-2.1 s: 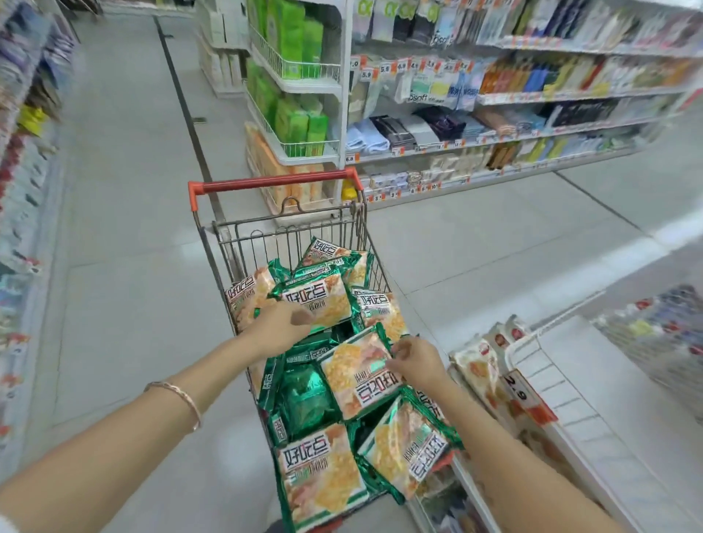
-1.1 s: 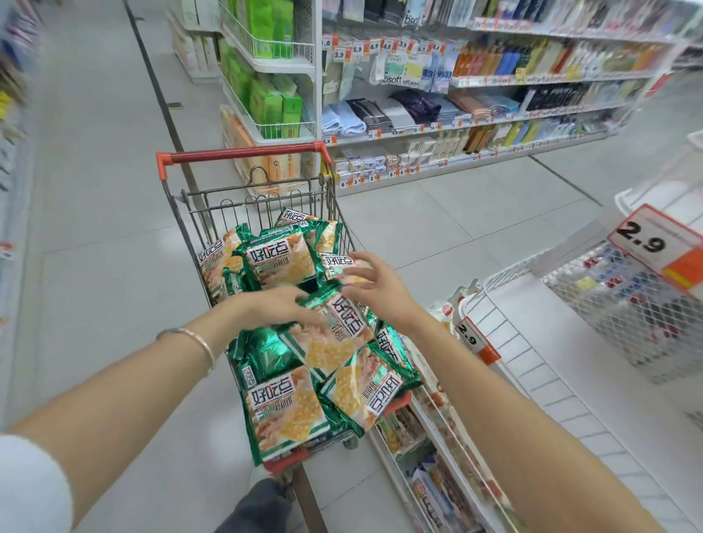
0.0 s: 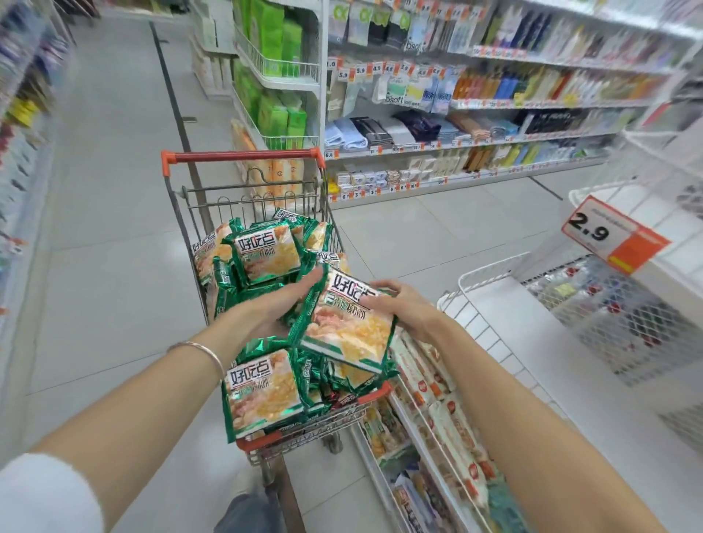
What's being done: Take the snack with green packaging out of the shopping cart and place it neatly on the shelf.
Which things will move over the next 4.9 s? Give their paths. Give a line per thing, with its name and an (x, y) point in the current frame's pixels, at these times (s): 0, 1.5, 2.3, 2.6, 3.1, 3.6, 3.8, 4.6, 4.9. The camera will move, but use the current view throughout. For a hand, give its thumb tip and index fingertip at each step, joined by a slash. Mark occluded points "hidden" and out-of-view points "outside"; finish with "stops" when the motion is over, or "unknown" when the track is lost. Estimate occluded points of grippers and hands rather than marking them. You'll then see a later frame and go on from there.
green biscuit packet: (311, 311) (574, 289) (575, 282) (565, 275) stops
green biscuit packet: (349, 319) (546, 311) (539, 302) (543, 291) stops
green biscuit packet: (265, 392) (265, 392) (265, 392) (265, 392) (265, 392) (265, 392) (272, 391) (266, 343) (288, 331)
green biscuit packet: (365, 345) (365, 345) (365, 345) (365, 345) (365, 345) (365, 345) (365, 345) (383, 319) (341, 317)
left hand: (331, 270)/(318, 287) (537, 316)/(568, 270) (518, 307)/(560, 265) (522, 296)/(550, 258) (361, 289)/(360, 256) (226, 319)/(217, 297) (216, 342)/(201, 324) (256, 306)/(239, 328) (274, 276)/(269, 297)
right hand: (357, 307)/(365, 292) (534, 316)/(571, 307) (533, 335)/(543, 297) (543, 312)/(544, 301) (407, 345)/(414, 329) (276, 384)/(301, 373) (291, 385)/(301, 387) (387, 331)/(405, 328) (366, 308)/(361, 313)

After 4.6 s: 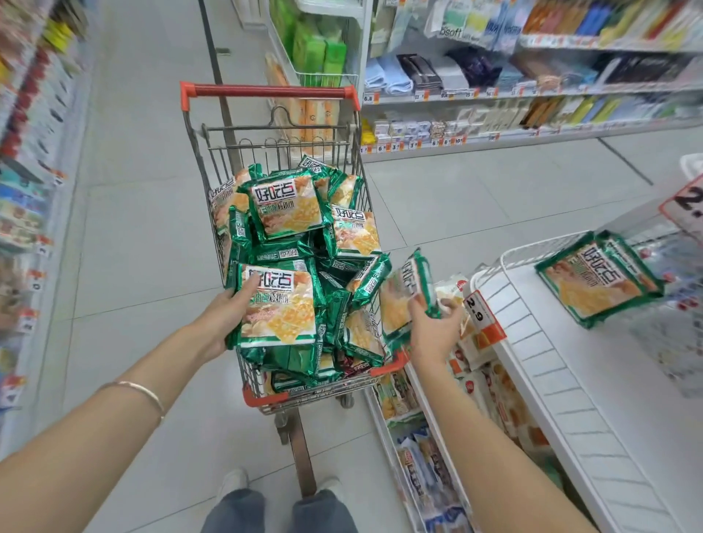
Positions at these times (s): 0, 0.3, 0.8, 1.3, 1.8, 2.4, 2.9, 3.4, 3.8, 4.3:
green biscuit packet: (277, 306) (300, 296) (432, 308) (615, 284) (598, 275) (592, 271) stops
green biscuit packet: (406, 292) (360, 288) (472, 300) (580, 307) (555, 296) (554, 292) (562, 287) stops
green biscuit packet: (286, 206) (286, 206) (286, 206) (286, 206) (286, 206) (286, 206) (286, 206) (286, 206) (273, 209) (301, 208)
left hand: (265, 266)/(250, 286) (286, 235)/(283, 257) (484, 287)/(463, 280) (575, 290)/(618, 250) (543, 289)/(604, 246) (545, 288)/(600, 241) (380, 236)/(398, 205) (237, 234)/(235, 196) (218, 230)/(202, 211) (294, 190)/(277, 212)
right hand: (409, 305)/(431, 304) (388, 280)/(382, 284) (490, 315)/(472, 313) (574, 311)/(606, 306) (559, 299)/(612, 288) (548, 317)/(586, 278) (446, 299)/(452, 274) (318, 257)/(325, 228) (284, 213)/(306, 186) (320, 182)/(332, 195)

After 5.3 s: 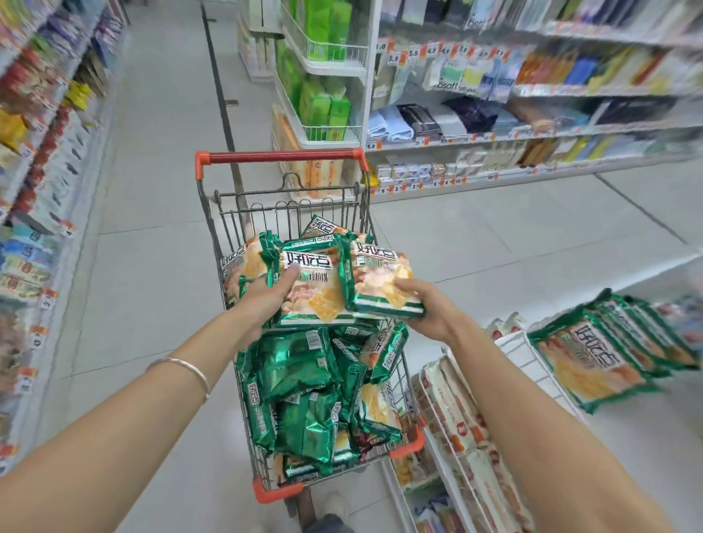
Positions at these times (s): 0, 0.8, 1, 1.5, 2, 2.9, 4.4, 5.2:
green biscuit packet: (311, 287) (600, 316) (655, 361) (598, 365) (592, 365) (585, 360) stops
green biscuit packet: (379, 278) (629, 362) (613, 383) (568, 389) (562, 384) (557, 373) stops
green biscuit packet: hidden hidden hidden hidden hidden hidden (265, 334) (298, 318)
green biscuit packet: (384, 352) (384, 352) (384, 352) (384, 352) (384, 352) (384, 352) (358, 346) (383, 311)
left hand: (297, 258)/(268, 267) (616, 355)/(619, 320) (606, 379)/(636, 316) (589, 393)/(599, 336) (574, 376)/(598, 327) (459, 338)/(460, 310) (252, 312)/(245, 324) (288, 285)/(275, 301)
right hand: (390, 288)/(385, 289) (619, 384)/(631, 372) (597, 408)/(643, 395) (630, 377)/(615, 396) (610, 374)/(608, 384) (528, 382)/(530, 359) (381, 370)/(339, 356) (398, 282)/(388, 297)

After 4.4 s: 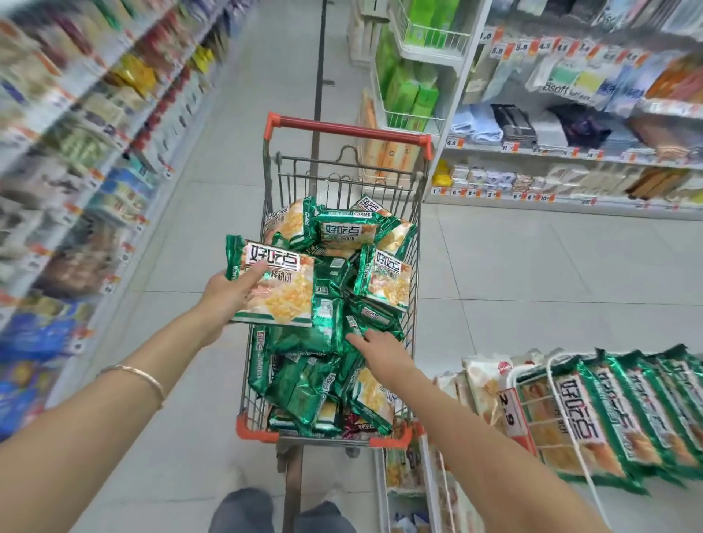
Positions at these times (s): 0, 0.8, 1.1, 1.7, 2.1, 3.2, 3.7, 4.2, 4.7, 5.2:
green biscuit packet: (275, 285) (306, 276) (339, 304) (497, 328) outside outside outside stops
green biscuit packet: (368, 327) (395, 295) (381, 310) (548, 358) outside outside outside stops
green biscuit packet: (308, 330) (308, 330) (308, 330) (308, 330) (308, 330) (308, 330) (308, 330) (308, 330) (308, 330) (308, 314)
left hand: (266, 260)/(262, 272) (299, 239)/(292, 257) (360, 263)/(359, 290) (569, 364)/(533, 338) outside (677, 509)/outside outside (472, 364)/(483, 311) (299, 302)/(298, 279) (259, 299)/(257, 290)
right hand: (384, 357)/(347, 330) (416, 268)/(404, 282) (368, 256)/(368, 273) (600, 348)/(584, 369) outside outside outside (512, 398)/(528, 376) (364, 381)/(359, 344) (324, 319)/(323, 304)

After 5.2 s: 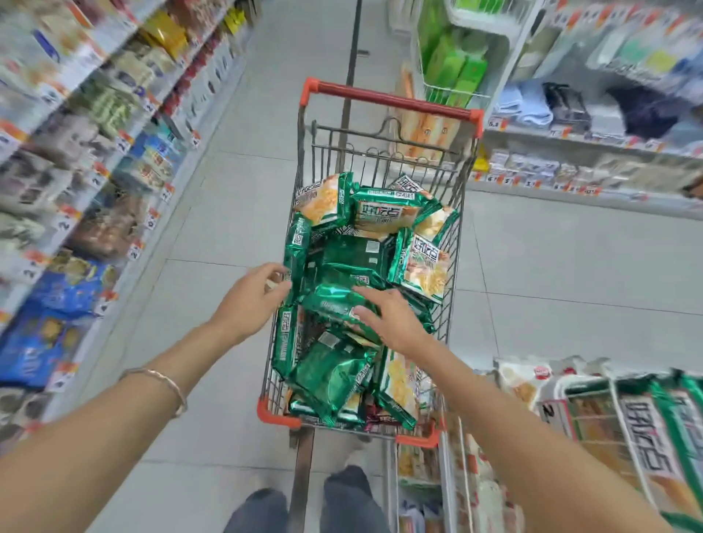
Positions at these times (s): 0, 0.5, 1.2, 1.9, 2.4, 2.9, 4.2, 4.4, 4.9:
green biscuit packet: (341, 299) (362, 318) (322, 303) (368, 298) outside outside outside outside outside
green biscuit packet: (395, 385) (395, 385) (401, 373) (420, 315) outside outside outside outside outside
left hand: (291, 279)/(289, 270) (353, 300)/(348, 310) (324, 288)/(320, 283) (406, 300)/(401, 303) outside outside outside outside outside
right hand: (358, 306)/(357, 289) (390, 287)/(389, 294) (396, 365)/(396, 362) (429, 377)/(418, 301) outside outside outside outside outside

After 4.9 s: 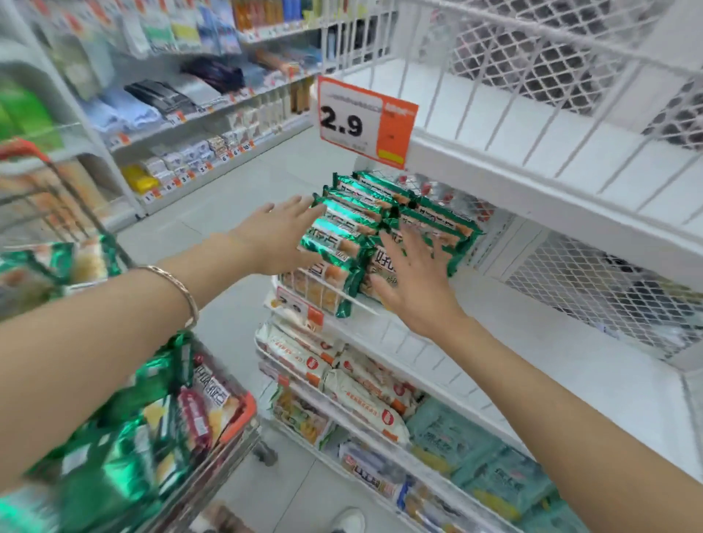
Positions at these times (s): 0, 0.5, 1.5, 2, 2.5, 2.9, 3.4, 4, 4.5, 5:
green biscuit packet: (108, 470) (108, 470) (78, 405) (37, 448) (8, 407) (127, 326) (434, 243) (418, 293) (406, 295) (408, 293)
green biscuit packet: (95, 307) (95, 307) (95, 307) (104, 309) (71, 364) (194, 298) (430, 282) (417, 324) (403, 327) (407, 327)
left hand: (327, 254)/(325, 199) outside (12, 417)/(42, 425) (5, 452)/outside outside/(20, 385) (122, 319)/(153, 318) (418, 293)/(378, 219) (418, 296)/(402, 249) (407, 303)/(384, 252) (404, 301)/(388, 254)
right hand: (372, 270)/(383, 228) (137, 420)/(95, 399) (66, 338)/(85, 365) (133, 334)/(96, 302) (109, 397)/(60, 351) (209, 291)/(222, 298) (443, 296)/(469, 261) (452, 295)/(444, 288) (431, 291)/(433, 289) (428, 328)/(403, 295)

